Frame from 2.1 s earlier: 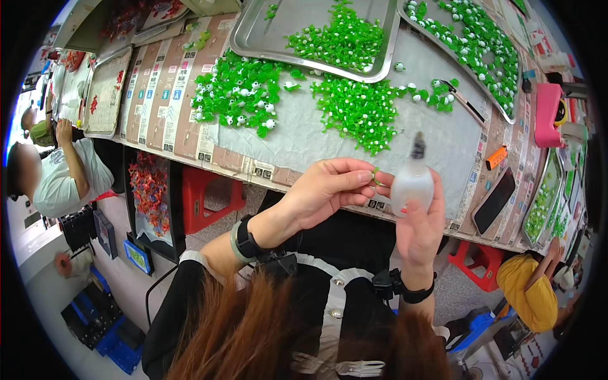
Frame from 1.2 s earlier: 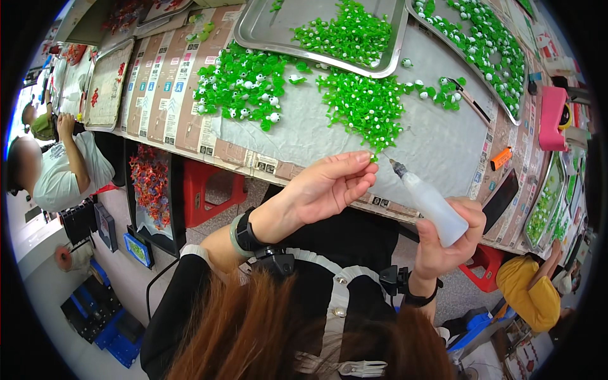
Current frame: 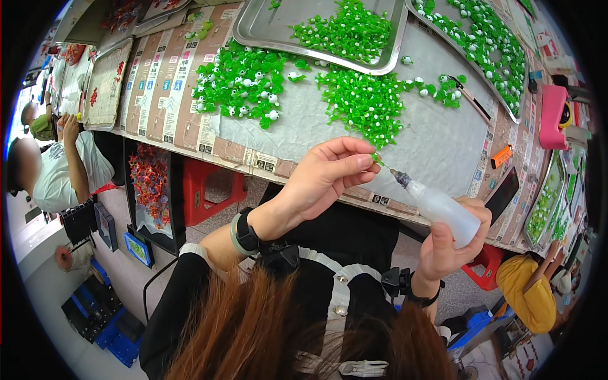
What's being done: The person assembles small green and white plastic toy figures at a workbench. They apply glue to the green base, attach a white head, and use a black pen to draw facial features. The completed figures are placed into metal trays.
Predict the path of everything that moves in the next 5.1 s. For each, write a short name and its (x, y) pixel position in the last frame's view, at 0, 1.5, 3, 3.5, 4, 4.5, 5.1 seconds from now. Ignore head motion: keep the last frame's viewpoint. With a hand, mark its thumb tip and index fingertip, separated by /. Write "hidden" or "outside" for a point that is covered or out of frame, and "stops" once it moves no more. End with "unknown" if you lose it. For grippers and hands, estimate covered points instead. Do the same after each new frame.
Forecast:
translucent glue bottle: (443, 211) (485, 159) stops
small green toy base: (376, 159) (358, 144) (394, 199) (392, 197) (390, 186) (386, 182) (391, 192)
white and green toy head: (427, 91) (421, 94) (400, 193) (400, 199) (401, 189) (396, 182) (401, 192)
left hand: (363, 158)/(370, 149) (345, 144)/(352, 141) (382, 194)/(387, 186) (383, 201)/(395, 189) (391, 193)/(399, 179) (388, 187)/(393, 177) (388, 199)/(396, 182)
right hand: (437, 225)/(459, 212) (425, 101)/(419, 89) (400, 200)/(405, 194) (403, 203)/(406, 198) (409, 189)/(407, 185) (404, 180)/(400, 181) (409, 193)/(411, 188)

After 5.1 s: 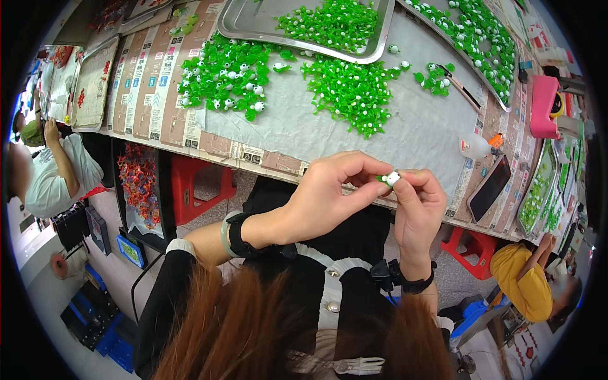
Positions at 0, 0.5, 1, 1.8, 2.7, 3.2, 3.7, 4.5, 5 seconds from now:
translucent glue bottle: (475, 146) (475, 146) (475, 146) (475, 146) (479, 146) (440, 174) (446, 196) (446, 197) (440, 194)
small green toy base: (382, 180) (389, 177) (392, 181) (374, 165) (271, 86) stops
white and green toy head: (392, 179) (397, 176) (396, 171) (381, 162) (278, 86) stops
small green toy base: hidden hidden hidden hidden (345, 125) (374, 151) (365, 146) stops
left hand: (378, 187)/(386, 170) (376, 185)/(382, 171) (378, 189)/(382, 175) (359, 166)/(355, 162) (330, 119)/(338, 114) (357, 145)/(367, 143) (350, 143)/(360, 145) (354, 149)/(361, 144) (355, 150)/(360, 142)
right hand: (400, 181)/(402, 175) (400, 183)/(406, 171) (409, 174)/(400, 162) (406, 170)/(399, 158) (474, 148)/(479, 140) (442, 190)/(439, 153) (434, 215)/(469, 193) (444, 216)/(460, 197) (439, 213)/(457, 195)

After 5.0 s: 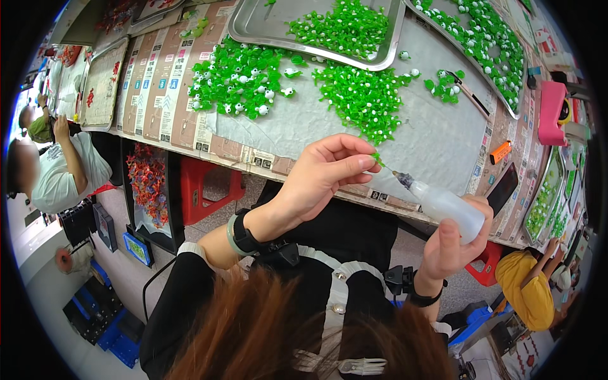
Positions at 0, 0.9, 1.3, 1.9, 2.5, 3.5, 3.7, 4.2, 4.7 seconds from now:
translucent glue bottle: (447, 206) (500, 159) (489, 153) stops
small green toy base: (376, 159) (362, 150) (365, 154) (370, 154) (385, 176) (387, 204) (389, 202) (392, 195) (394, 191)
white and green toy head: (429, 85) (429, 85) (429, 85) (427, 140) (399, 179) (394, 202) (396, 198) (395, 189) (397, 184)
left hand: (365, 158)/(370, 150) (354, 152)/(359, 144) (356, 153)/(361, 147) (359, 153)/(364, 148) (374, 179)/(379, 171) (378, 202)/(389, 192) (380, 198)/(390, 188) (385, 189)/(390, 188) (387, 187)/(392, 185)
right hand: (445, 223)/(464, 205) (490, 157)/(504, 156) (464, 131)/(471, 122) (435, 142)/(429, 129) (404, 187)/(408, 171) (398, 209)/(403, 202) (399, 205)/(403, 198) (402, 191)/(401, 186) (403, 186)/(402, 185)

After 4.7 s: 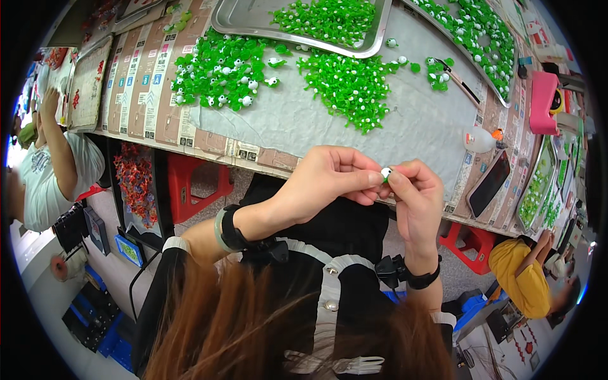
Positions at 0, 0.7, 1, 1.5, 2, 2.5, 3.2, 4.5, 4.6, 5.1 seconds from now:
translucent glue bottle: (479, 141) (479, 141) (479, 141) (479, 141) (479, 141) (479, 141) (479, 141) (446, 188) (449, 197) (435, 203)
small green toy base: (384, 180) (388, 192) (389, 196) (387, 194) (386, 189) (387, 188) (276, 95) stops
white and green toy head: (387, 173) (399, 190) (398, 192) (394, 191) (395, 187) (395, 188) (269, 91) stops
left hand: (376, 175)/(382, 174) (380, 197)/(387, 182) (378, 199)/(386, 185) (375, 197)/(382, 184) (375, 194)/(383, 180) (380, 193)/(382, 183) (351, 128)/(349, 121) (346, 138)/(357, 133) (348, 141)/(359, 138) (348, 143)/(361, 142)
right hand: (393, 175)/(392, 174) (401, 198)/(408, 189) (400, 200)/(406, 191) (397, 199)/(401, 191) (399, 194)/(401, 184) (406, 180)/(398, 182) (472, 154)/(496, 154) (440, 204)/(462, 181) (433, 212)/(465, 190) (409, 221)/(457, 200)

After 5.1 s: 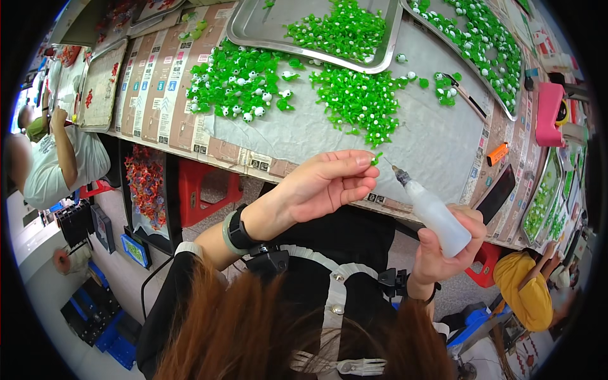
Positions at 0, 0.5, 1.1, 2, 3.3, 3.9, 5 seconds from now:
translucent glue bottle: (436, 217) (445, 220) (437, 216) (488, 156) stops
small green toy base: (375, 160) (375, 163) (369, 157) (361, 149) (378, 171) (383, 186) (386, 200)
white and green toy head: hidden hidden hidden hidden (403, 176) (393, 185) (391, 196)
right hand: (412, 233)/(459, 214) (431, 238)/(465, 216) (427, 228)/(456, 212) (484, 159)/(502, 160) (412, 182)/(405, 165) (397, 193)/(402, 183) (394, 203)/(398, 196)

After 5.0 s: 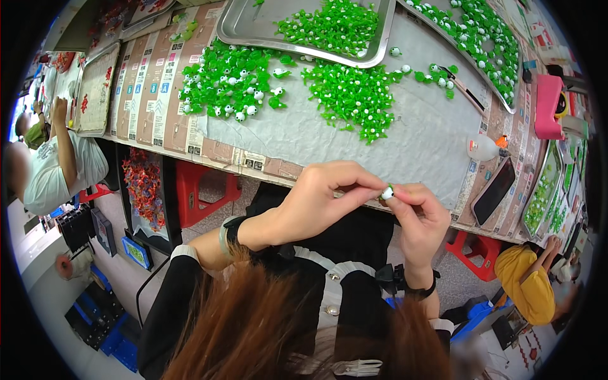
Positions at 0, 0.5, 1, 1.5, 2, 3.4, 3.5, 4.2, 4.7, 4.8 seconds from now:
small green toy base: (383, 198) (380, 182) (386, 205) (383, 199) (383, 200) (387, 196) (386, 196) (385, 193) hidden hidden
white and green toy head: (388, 193) (392, 184) (395, 204) (394, 199) (394, 201) (398, 192) (397, 192) (394, 189) (296, 118) (280, 107)
left hand: (369, 194)/(378, 186) (376, 188)/(384, 176) (374, 209)/(385, 197) (375, 204)/(384, 190) (377, 206)/(386, 192) (381, 206)/(390, 183) (381, 205)/(390, 183) (378, 200)/(379, 188) (318, 121)/(317, 112) (327, 122)/(325, 113)
right hand: (391, 200)/(395, 193) (399, 189)/(398, 183) (397, 209)/(401, 204) (398, 205)/(402, 200) (395, 207)/(401, 203) (404, 199)/(407, 186) (404, 199)/(407, 186) (402, 191)/(397, 175) (486, 174)/(508, 177) (484, 164)/(507, 166)

